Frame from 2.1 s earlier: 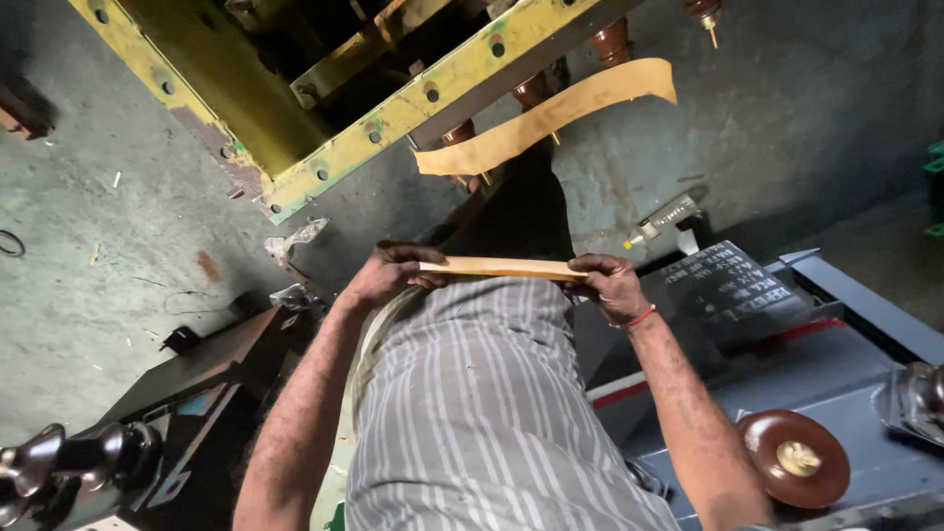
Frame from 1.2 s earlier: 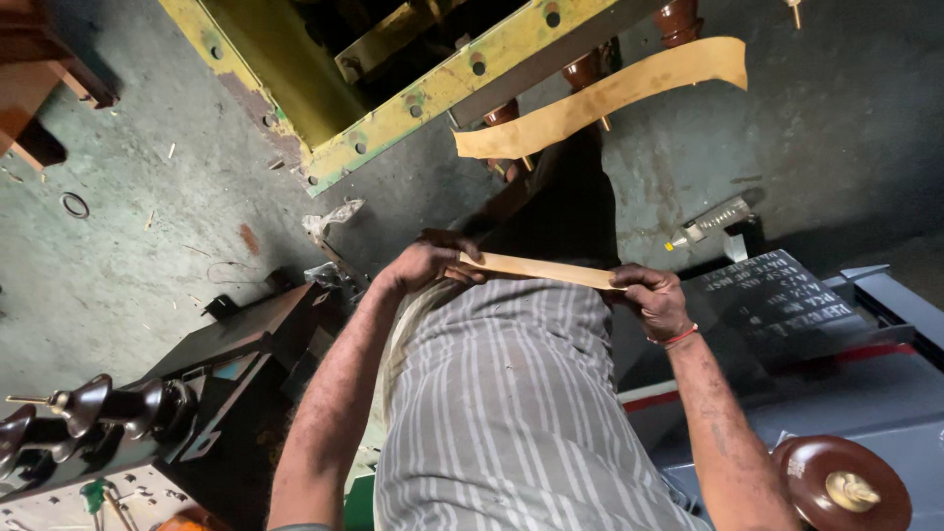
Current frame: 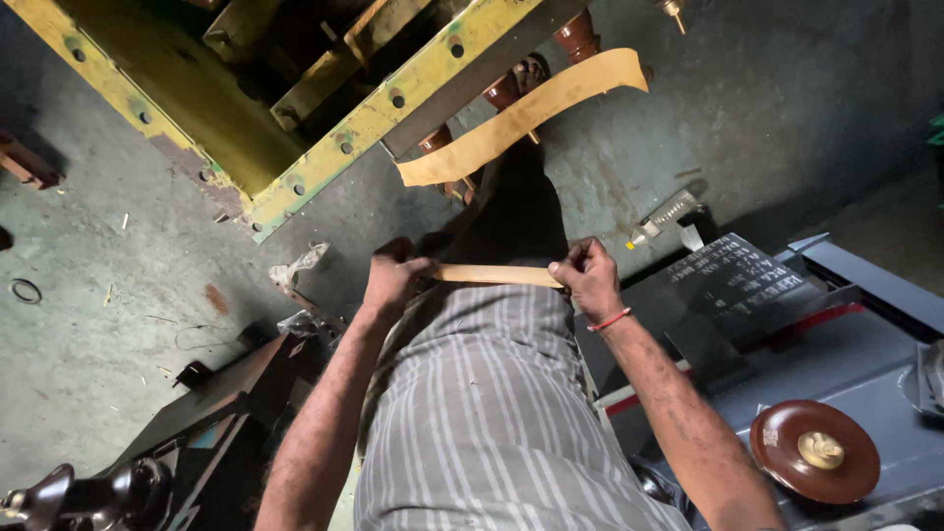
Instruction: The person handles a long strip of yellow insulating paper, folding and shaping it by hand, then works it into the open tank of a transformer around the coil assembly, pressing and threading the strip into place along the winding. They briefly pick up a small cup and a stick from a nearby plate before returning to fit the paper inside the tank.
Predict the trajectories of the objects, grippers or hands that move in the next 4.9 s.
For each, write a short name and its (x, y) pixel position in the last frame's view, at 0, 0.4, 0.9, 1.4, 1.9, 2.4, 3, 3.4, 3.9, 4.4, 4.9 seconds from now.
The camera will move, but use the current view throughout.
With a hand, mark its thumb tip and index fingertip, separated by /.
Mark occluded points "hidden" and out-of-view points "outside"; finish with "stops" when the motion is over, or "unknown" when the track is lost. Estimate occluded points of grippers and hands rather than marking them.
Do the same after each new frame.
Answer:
narrow yellow insulating paper strip: (496, 274) (553, 278) (588, 272) (656, 319) (593, 354) (830, 384) outside outside (867, 458) (811, 376) (791, 388)
left hand: (431, 263)/(420, 266) (490, 261)/(481, 237) (519, 258)/(493, 252) (559, 345)/(570, 308) (598, 351)/(619, 332) (817, 375)/(811, 353) (803, 355)/(815, 339) (931, 529)/outside (871, 450)/(874, 445) (806, 388)/(803, 363) (792, 395)/(788, 373)
right hand: (554, 266)/(571, 260) (597, 292)/(608, 282) (639, 282)/(656, 273) (648, 364)/(678, 353) (637, 381)/(667, 370) (854, 396)/(915, 374) outside outside outside (862, 517)/outside (846, 510)/outside

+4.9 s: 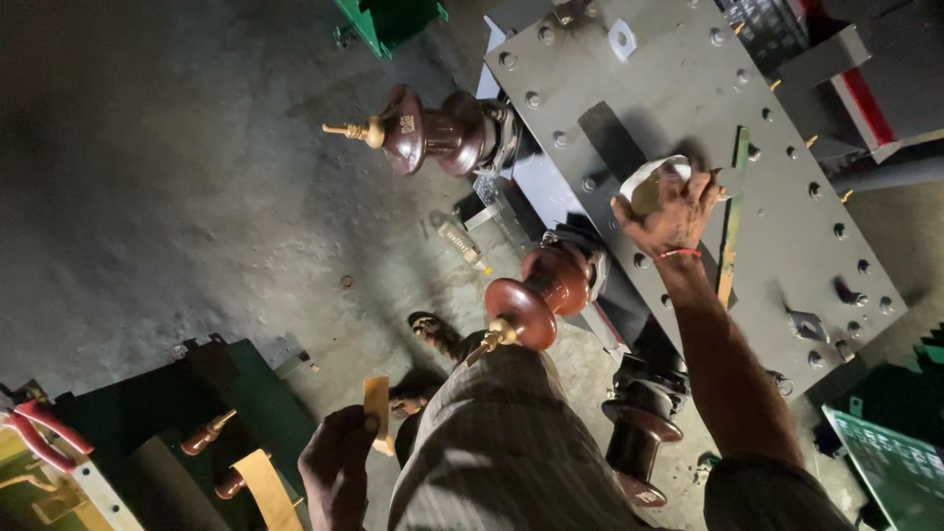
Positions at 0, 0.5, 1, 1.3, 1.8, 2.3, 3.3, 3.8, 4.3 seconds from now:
narrow yellow insulating paper strip: (378, 410) (381, 404) (381, 403) (383, 405) (370, 422) (362, 487) outside outside outside
left hand: (371, 424)/(366, 413) (375, 417)/(369, 405) (373, 415)/(371, 403) (375, 418)/(374, 405) (365, 435)/(361, 417) (364, 500)/(365, 503) outside outside outside
right hand: (618, 205)/(666, 164) (618, 206)/(656, 178) (620, 204)/(654, 179) (620, 204)/(649, 184) (626, 199)/(648, 190) (567, 362)/(531, 307) outside outside outside

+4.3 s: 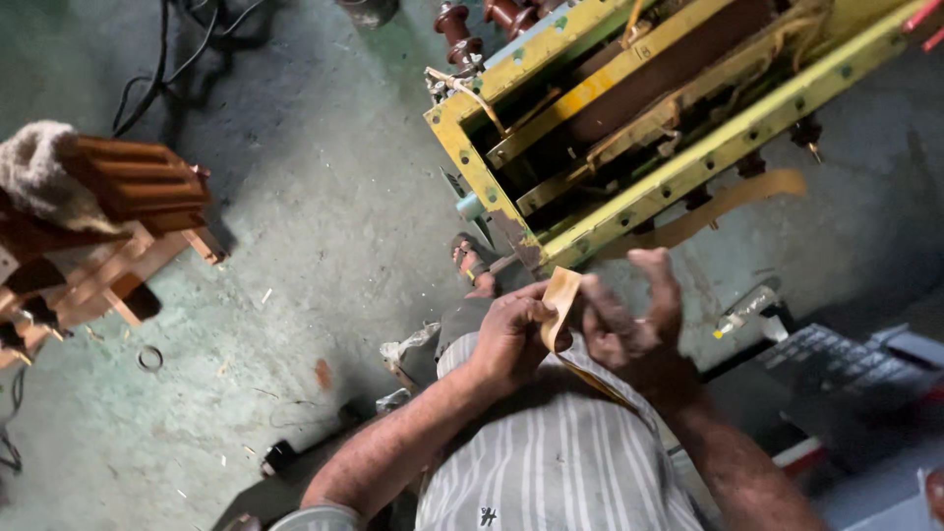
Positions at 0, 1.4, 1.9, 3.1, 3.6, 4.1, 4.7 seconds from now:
narrow yellow insulating paper strip: (556, 332) (595, 241) (590, 219) (574, 246) (593, 239) (626, 175) (606, 189)
paper-wrapped lead wire with white looped end: (478, 100) (459, 138) (513, 150) (476, 150) (492, 140) (528, 127) (499, 130)
left hand: (550, 310)/(578, 290) (499, 181)/(505, 173) (492, 171)/(499, 170) (520, 195)/(520, 192) (518, 141)/(516, 147) (519, 99)/(518, 118) (471, 61)/(468, 86)
right hand: (589, 301)/(585, 278) (591, 241)/(622, 221) (594, 218)/(613, 194) (555, 197)/(559, 212) (565, 196)/(574, 188) (628, 173)/(630, 136) (613, 190)/(622, 160)

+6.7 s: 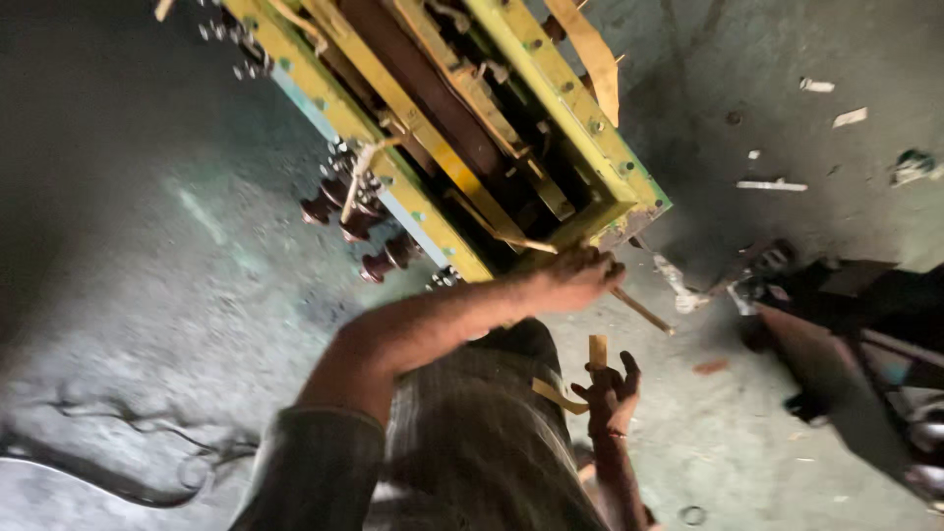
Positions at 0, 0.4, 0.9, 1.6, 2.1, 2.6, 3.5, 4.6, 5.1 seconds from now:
narrow yellow insulating paper strip: (587, 381) (529, 424) (493, 298) (478, 297) (475, 297) (471, 297) (447, 299) (445, 284) (444, 279)
paper-wrapped lead wire with white looped end: (546, 248) (543, 258) (511, 238) (511, 238) (511, 238) (513, 261) (509, 266) (515, 265) (514, 253)
left hand: (586, 272)/(600, 262) (530, 269)/(558, 250) (430, 189)/(420, 186) (427, 175)/(419, 173) (430, 182)/(433, 171) (474, 249)/(491, 243) (479, 263)/(490, 242) (481, 259)/(491, 253) (480, 251)/(484, 247)
right hand: (600, 370)/(624, 352) (546, 418)/(570, 408) (490, 311)/(520, 296) (481, 298)/(505, 288) (486, 285)/(506, 276) (490, 258)/(502, 267) (483, 251)/(487, 253) (469, 255)/(492, 264) (465, 252)/(491, 260)

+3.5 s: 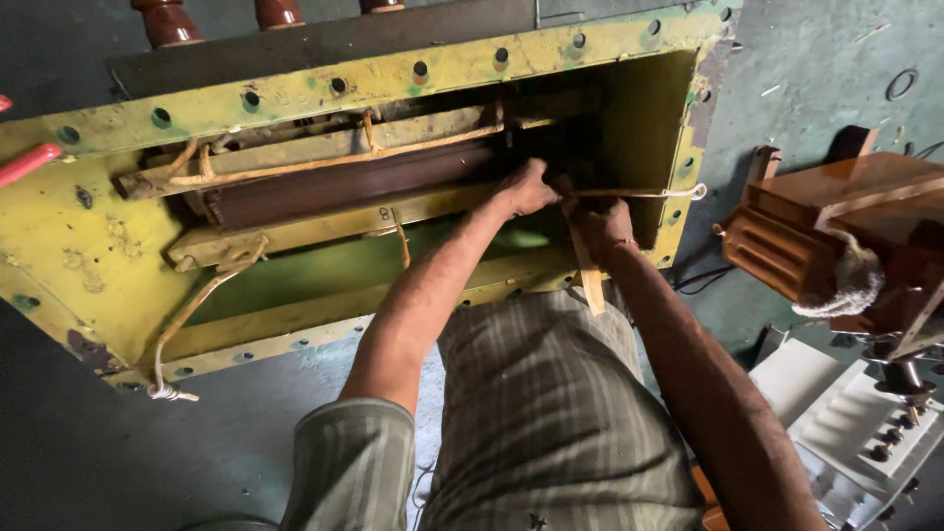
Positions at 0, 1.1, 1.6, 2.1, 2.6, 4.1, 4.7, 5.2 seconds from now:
narrow yellow insulating paper strip: (584, 258) (576, 257) (575, 261) (570, 261) (553, 155) hidden (568, 228) (589, 141)
left hand: (564, 196)/(545, 164) (569, 200)/(566, 182) (566, 202)/(562, 192) (559, 208)/(562, 201) (568, 198)/(557, 199) (559, 217)/(565, 205) (559, 212)/(566, 205) (567, 193)/(554, 193)
right hand: (570, 201)/(570, 193) (569, 222)/(593, 205) (566, 228)/(589, 205) (555, 218)/(582, 196) (584, 201)/(612, 158) (561, 230)/(590, 197) (584, 200)/(611, 163) (595, 224)/(628, 175)

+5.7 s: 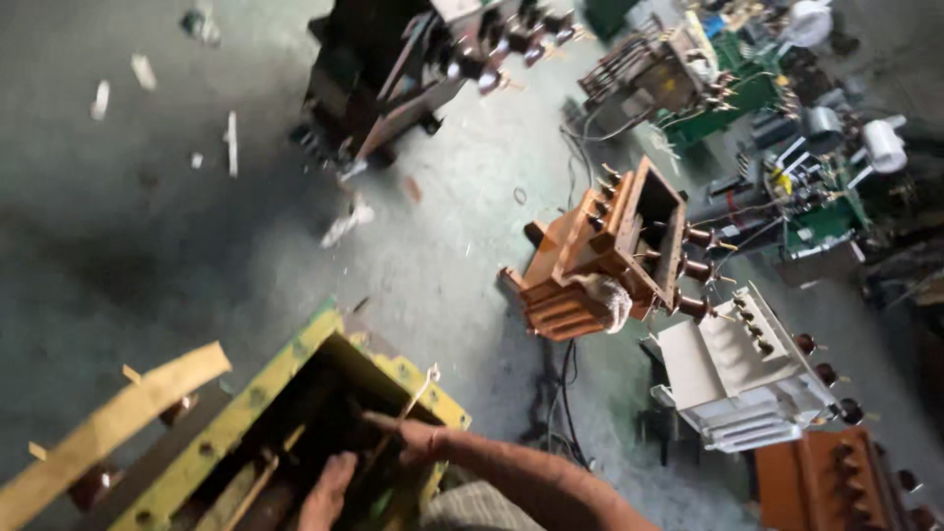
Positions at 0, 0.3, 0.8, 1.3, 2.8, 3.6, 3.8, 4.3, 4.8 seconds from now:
left hand: (362, 436)/(363, 437) (367, 422)/(367, 421) (369, 416)/(370, 412) (366, 419)/(367, 411) (351, 433)/(354, 429) (382, 460)/(376, 445) (375, 460)/(374, 451) (378, 471)/(378, 449) (383, 455)/(381, 450)
right hand: (399, 461)/(364, 416) (377, 455)/(372, 417) (374, 455)/(376, 421) (370, 449)/(374, 410) (391, 455)/(370, 398) (392, 456)/(397, 406) (395, 452)/(402, 409) (386, 446)/(404, 414) (398, 440)/(398, 396)

